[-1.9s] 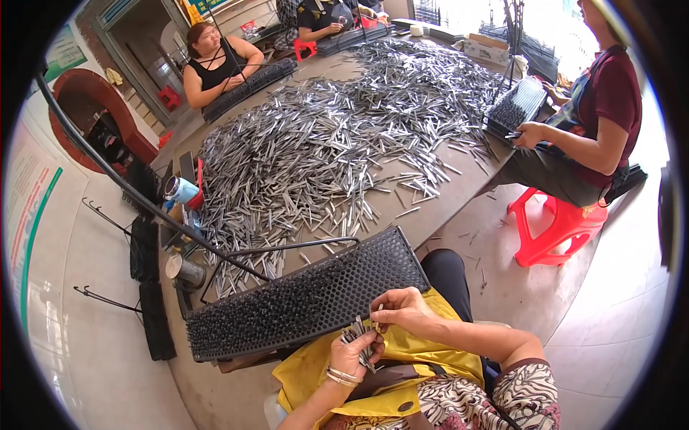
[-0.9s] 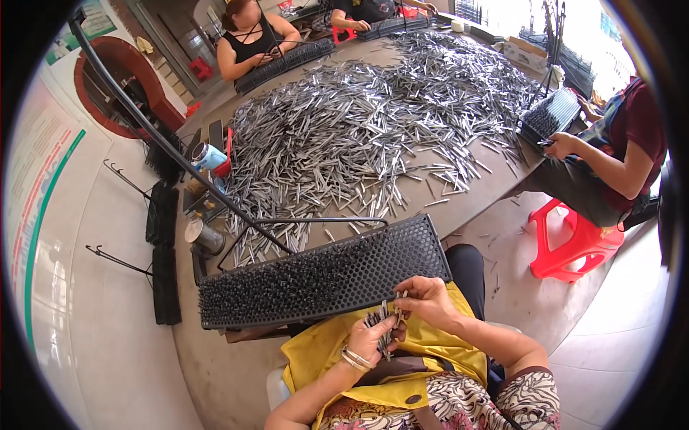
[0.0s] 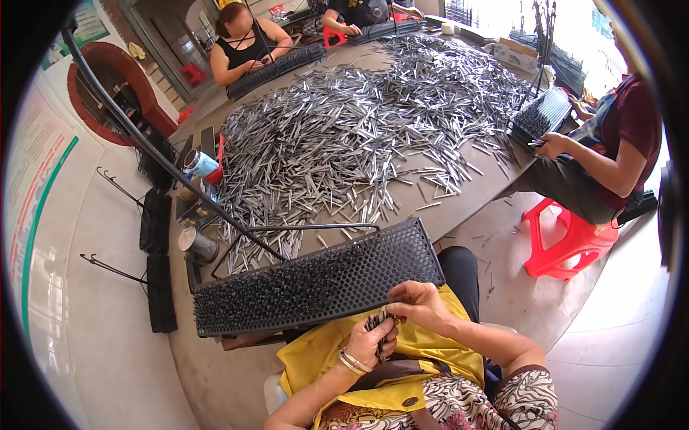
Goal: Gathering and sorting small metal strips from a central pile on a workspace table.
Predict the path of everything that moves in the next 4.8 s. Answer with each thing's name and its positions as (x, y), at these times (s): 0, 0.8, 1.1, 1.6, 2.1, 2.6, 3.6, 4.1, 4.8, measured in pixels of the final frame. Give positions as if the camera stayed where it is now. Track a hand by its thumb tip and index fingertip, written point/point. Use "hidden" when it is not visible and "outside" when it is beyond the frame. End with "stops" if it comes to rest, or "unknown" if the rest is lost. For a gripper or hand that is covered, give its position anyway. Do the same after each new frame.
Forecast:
bundle of metal strips: (378, 331) (369, 330) (368, 328) (373, 326) (367, 324) (375, 334) (381, 334) (374, 317) (379, 313)
thin metal strip: hidden hidden hidden hidden (421, 254) (398, 230) (381, 230) hidden hidden
thin metal strip: hidden hidden hidden hidden hidden hidden hidden (378, 297) (398, 281)
left hand: (390, 320)/(394, 324) (381, 326)/(381, 332) (381, 322)/(383, 326) (386, 322)/(387, 323) (378, 310)/(381, 315) (387, 319)/(391, 325) (391, 315)/(396, 320) (385, 307)/(393, 304) (392, 298)/(397, 299)
right hand: (389, 307)/(388, 301) (384, 312)/(383, 305) (385, 309)/(384, 303) (385, 307)/(385, 304) (433, 241)/(433, 243) (414, 218)/(411, 214) (386, 226)/(386, 221) (392, 243)/(390, 233) (408, 262)/(404, 266)

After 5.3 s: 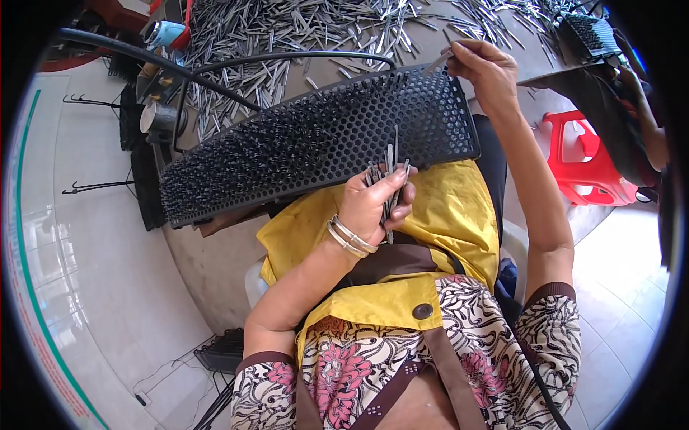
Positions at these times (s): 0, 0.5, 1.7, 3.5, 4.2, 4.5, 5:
bundle of metal strips: (385, 193) (386, 191) (383, 182) (350, 132) (345, 143) (354, 150) (357, 179)
thin metal strip: (438, 61) (425, 69) hidden hidden hidden hidden hidden
left hand: (401, 173)/(410, 175) (400, 173)/(410, 176) (401, 167)/(411, 168) (369, 131)/(372, 143) (365, 139)/(369, 153) (373, 147)/(379, 161) (378, 176)/(383, 189)
right hand: (458, 47)/(453, 42) (442, 55)/(438, 51) (425, 61)/(426, 50) outside outside outside/(430, 1) (409, 25)/(403, 34)

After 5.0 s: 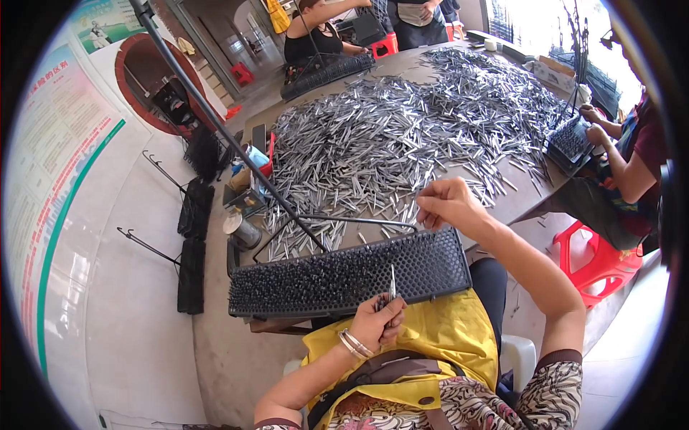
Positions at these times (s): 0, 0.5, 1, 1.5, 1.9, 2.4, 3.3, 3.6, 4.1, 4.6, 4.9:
bundle of metal strips: (386, 302) (387, 333) (375, 355) (357, 330) (385, 326) (385, 319) (391, 328) (394, 326) (393, 314) (412, 317) (402, 310)
thin metal strip: hidden hidden hidden (393, 291) (415, 247) hidden hidden hidden hidden hidden hidden
thin metal strip: hidden hidden hidden hidden hidden hidden (397, 314) (399, 312) (414, 295) (402, 297) (412, 273)
left hand: (400, 300)/(403, 309) (400, 332)/(400, 340) (388, 354)/(387, 357) (374, 326)/(377, 329) (398, 319)/(399, 324) (396, 317)/(401, 321) (404, 328)/(409, 331) (407, 327)/(412, 329) (404, 304)/(410, 308) (425, 311)/(426, 317) (409, 294)/(416, 301)
right hand: (422, 204)/(420, 209) (403, 320)/(402, 321) (388, 346)/(390, 345) (409, 276)/(408, 277) (425, 240)/(425, 237) (408, 236)/(409, 235) (396, 299)/(399, 290) (402, 303)/(403, 304) (422, 284)/(419, 286) (418, 274)/(411, 278) (425, 266)/(419, 269)

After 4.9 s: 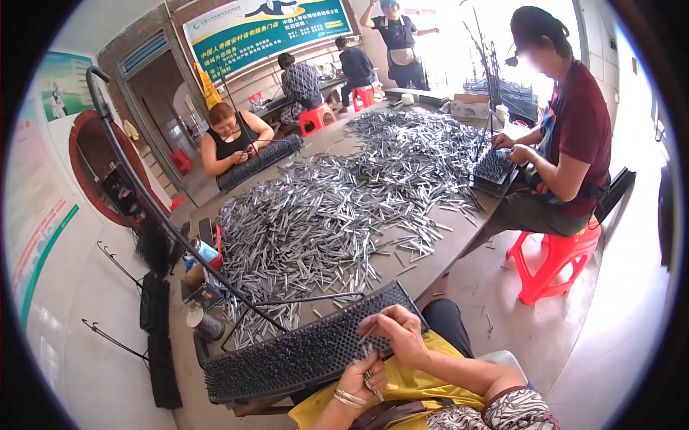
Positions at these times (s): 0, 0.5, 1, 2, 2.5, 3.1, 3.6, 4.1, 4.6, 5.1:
thin metal strip: (366, 334) (363, 345) (360, 356) (364, 291) hidden hidden hidden hidden hidden hidden
thin metal strip: hidden hidden hidden (375, 353) (384, 347) (358, 295) hidden hidden hidden hidden
thin metal strip: hidden hidden hidden hidden (370, 352) (377, 352) (376, 346) (362, 296) hidden hidden
thin metal strip: hidden hidden hidden hidden hidden hidden hidden hidden (378, 355) (372, 295)
left hand: (371, 352)/(379, 357) (337, 342)/(358, 341) (366, 353)/(375, 349) (380, 363)/(379, 363) (380, 361)/(380, 358) (383, 362)/(383, 362) (381, 357)/(378, 356) stops
right hand: (376, 325)/(372, 329) (372, 368)/(359, 359) (373, 350)/(370, 347) (374, 299)/(375, 296) (379, 328)/(378, 326) (361, 290)/(361, 286) (371, 316)/(367, 310) (366, 293)/(363, 288) (366, 314)/(361, 309) (374, 292)/(373, 285)

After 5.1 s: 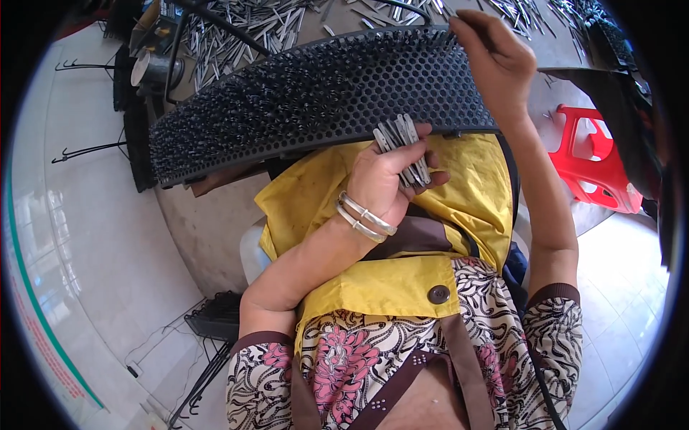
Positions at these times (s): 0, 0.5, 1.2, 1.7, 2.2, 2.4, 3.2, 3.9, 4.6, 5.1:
bundle of metal strips: (403, 148) (400, 147) (409, 147) (435, 148) (443, 125) (452, 122) (451, 127) (441, 118) (432, 116) (433, 128)
thin metal strip: hidden (423, 136) (443, 145) (479, 34) hidden hidden hidden hidden hidden hidden
thin metal strip: hidden hidden (433, 130) (455, 130) (466, 105) (477, 113) (481, 39) hidden hidden hidden
left hand: (421, 144)/(423, 131) (423, 140)/(423, 136) (434, 145)/(437, 142) (456, 142)/(455, 142) (465, 119)/(468, 119) (474, 112)/(474, 115) (468, 126)/(472, 121) (460, 122)/(460, 114) (444, 110)/(450, 105) (451, 128)/(456, 120)
right hand: (456, 28)/(457, 18) (431, 59)/(422, 47) (454, 130)/(452, 113) (497, 27)/(500, 18) (476, 79)/(473, 66) (481, 103)/(476, 90) (491, 34)/(495, 25) (485, 42)/(484, 33) (451, 93)/(449, 85) (464, 106)/(464, 104)

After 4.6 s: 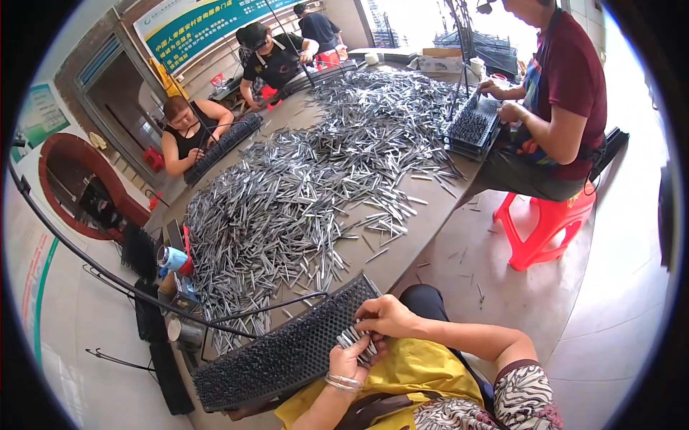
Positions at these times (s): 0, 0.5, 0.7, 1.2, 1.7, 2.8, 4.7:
bundle of metal strips: (358, 344) (358, 353) (359, 344) (368, 357) (365, 353) (356, 362) (362, 377)
thin metal strip: hidden (372, 353) (371, 332) (369, 278) hidden hidden hidden
left hand: (364, 336)/(367, 330) (368, 347)/(372, 340) (369, 340)/(371, 334) (373, 349)/(379, 344) (372, 346)/(377, 342) (360, 352)/(369, 347) (369, 369)/(380, 365)
right hand: (359, 328)/(359, 321) (367, 332)/(370, 328) (379, 281)/(385, 280) (369, 268)/(373, 263) (371, 293)/(368, 287) (345, 306)/(340, 303) (348, 298)/(345, 293)

